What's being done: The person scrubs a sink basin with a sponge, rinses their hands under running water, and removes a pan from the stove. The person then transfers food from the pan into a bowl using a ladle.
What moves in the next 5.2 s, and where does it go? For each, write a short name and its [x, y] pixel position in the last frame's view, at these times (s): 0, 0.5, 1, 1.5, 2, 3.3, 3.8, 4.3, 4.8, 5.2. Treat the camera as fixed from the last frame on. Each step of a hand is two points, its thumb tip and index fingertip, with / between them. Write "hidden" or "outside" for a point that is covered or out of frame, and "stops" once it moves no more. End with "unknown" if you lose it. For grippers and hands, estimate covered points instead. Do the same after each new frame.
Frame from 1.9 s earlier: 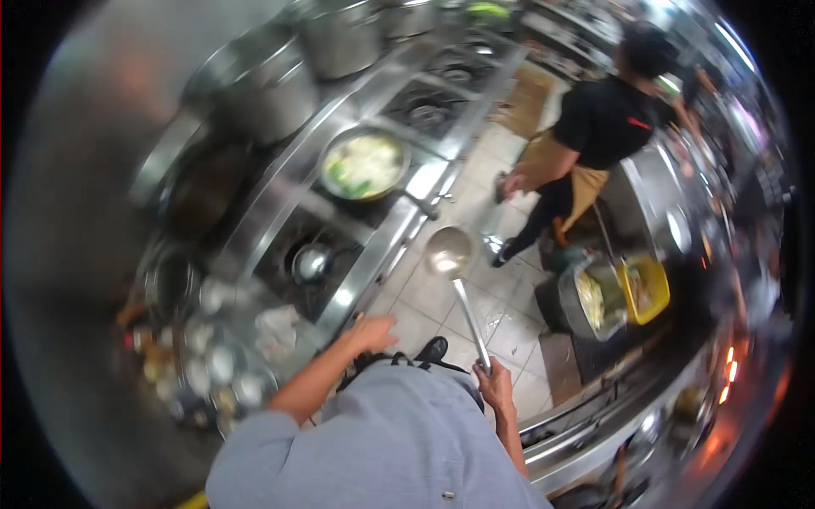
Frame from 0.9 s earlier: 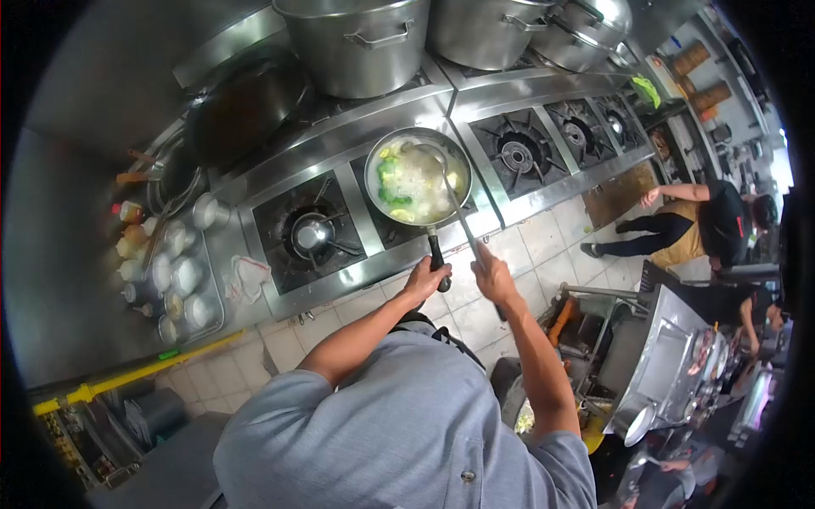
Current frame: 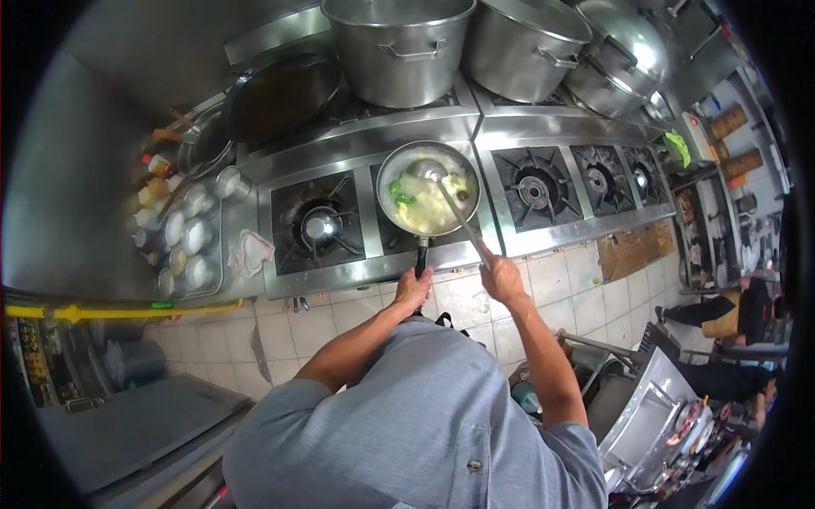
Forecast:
long metal ladle: [458, 214] [469, 246] [492, 396] [417, 474] [435, 449] [475, 425] [451, 426] [466, 422] [457, 424] [463, 419]
left hand: [432, 268]/[426, 279] [406, 275]/[409, 289] [382, 308]/[375, 308] [416, 353]/[413, 351] [434, 415]/[438, 403] [417, 268]/[411, 276] stops
right hand: [486, 268]/[483, 243] [478, 308]/[486, 302] [464, 421]/[459, 423] [401, 469]/[400, 473] [428, 458]/[422, 463] [451, 451]/[445, 455] [434, 437]/[433, 442] [447, 431]/[442, 439] [441, 430]/[440, 437] [448, 425]/[444, 432]

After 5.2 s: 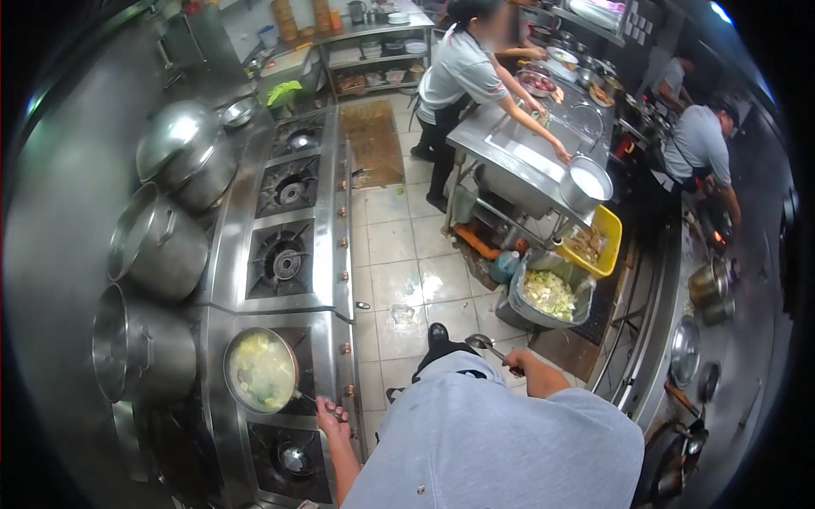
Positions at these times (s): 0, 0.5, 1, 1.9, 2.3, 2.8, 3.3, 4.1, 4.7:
long metal ladle: [495, 351] [501, 361] stops

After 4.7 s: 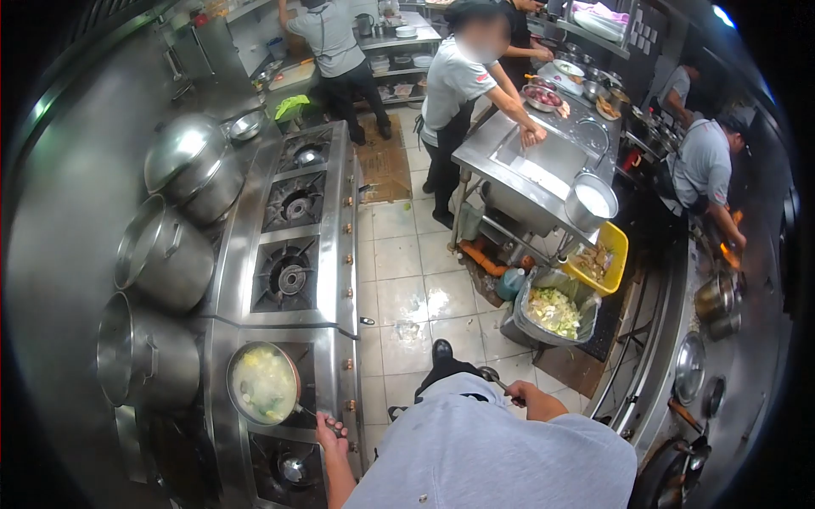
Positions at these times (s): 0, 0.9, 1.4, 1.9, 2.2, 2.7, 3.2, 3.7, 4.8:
frying pan with black handle: [264, 383] [256, 389] [256, 389] [261, 391] [270, 387] [273, 338] [303, 222] [337, 146] [386, 62]
long metal ladle: [502, 384] hidden hidden hidden [505, 370] [512, 360] [472, 248] [415, 130] [422, 57]
green leafy vegetables: [267, 408] [267, 408] [267, 408] [273, 413] [274, 410] [271, 374] [296, 263] [326, 182] [375, 80]
left hand: [317, 413]/[325, 417] [314, 413]/[323, 417] [315, 411]/[321, 415] [326, 413]/[329, 417] [332, 411]/[331, 413] [336, 386]/[331, 388] [356, 278]/[352, 282] [360, 196]/[356, 198] [387, 83]/[385, 84]
right hand: [503, 392]/[510, 398] [498, 383]/[506, 385] [500, 383]/[508, 384] [506, 386]/[514, 387] [513, 382]/[520, 387] [513, 379]/[516, 384] [490, 279]/[495, 284] [421, 148]/[425, 156] [428, 64]/[430, 70]

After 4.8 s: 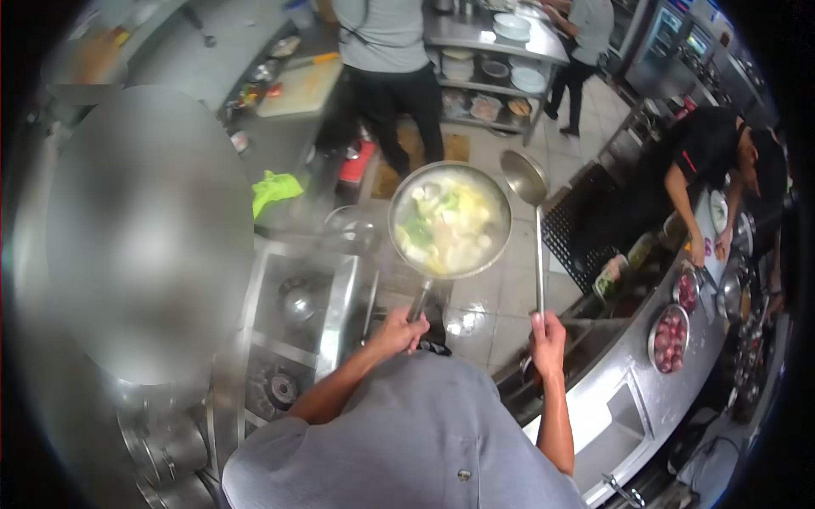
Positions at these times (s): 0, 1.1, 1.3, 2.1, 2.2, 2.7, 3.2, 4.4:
frying pan with black handle: [450, 220] [550, 78] [553, 65] [536, 21] [534, 17] [528, 11] [538, 19] [543, 25]
long metal ladle: [539, 255] [574, 98] [578, 82] [556, 24] [555, 18] [555, 3] [566, 2] [558, 13]
green leafy vegetables: [418, 233] [543, 61] [549, 49] [527, 3] outside outside outside [535, 7]
left hand: [426, 324]/[423, 322] [543, 117]/[539, 117] [552, 101]/[548, 102] [553, 47]/[550, 48] [557, 42]/[553, 43] [574, 32]/[571, 34] [585, 38]/[584, 40] [590, 46]/[590, 49]
right hand: [536, 315]/[531, 325] [590, 107]/[583, 115] [594, 89]/[588, 96] [574, 27]/[573, 32] [574, 21]/[575, 25] [566, 1]/[573, 6] [570, 1]/[577, 5] [568, 13]/[572, 18]

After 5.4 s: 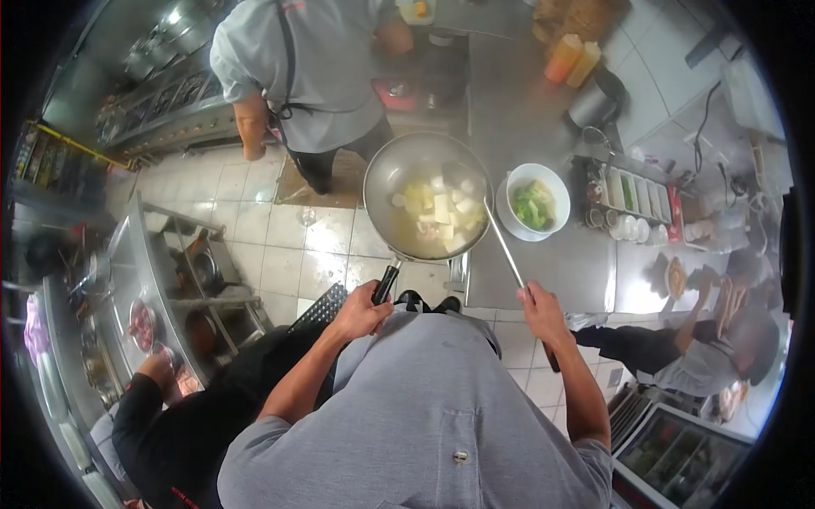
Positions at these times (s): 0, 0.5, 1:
frying pan with black handle: [428, 196] [423, 194] [443, 183]
long metal ladle: [508, 255] [470, 285] [482, 274]
right hand: [521, 292]/[526, 292] [501, 312]/[490, 331] [518, 295]/[501, 317]

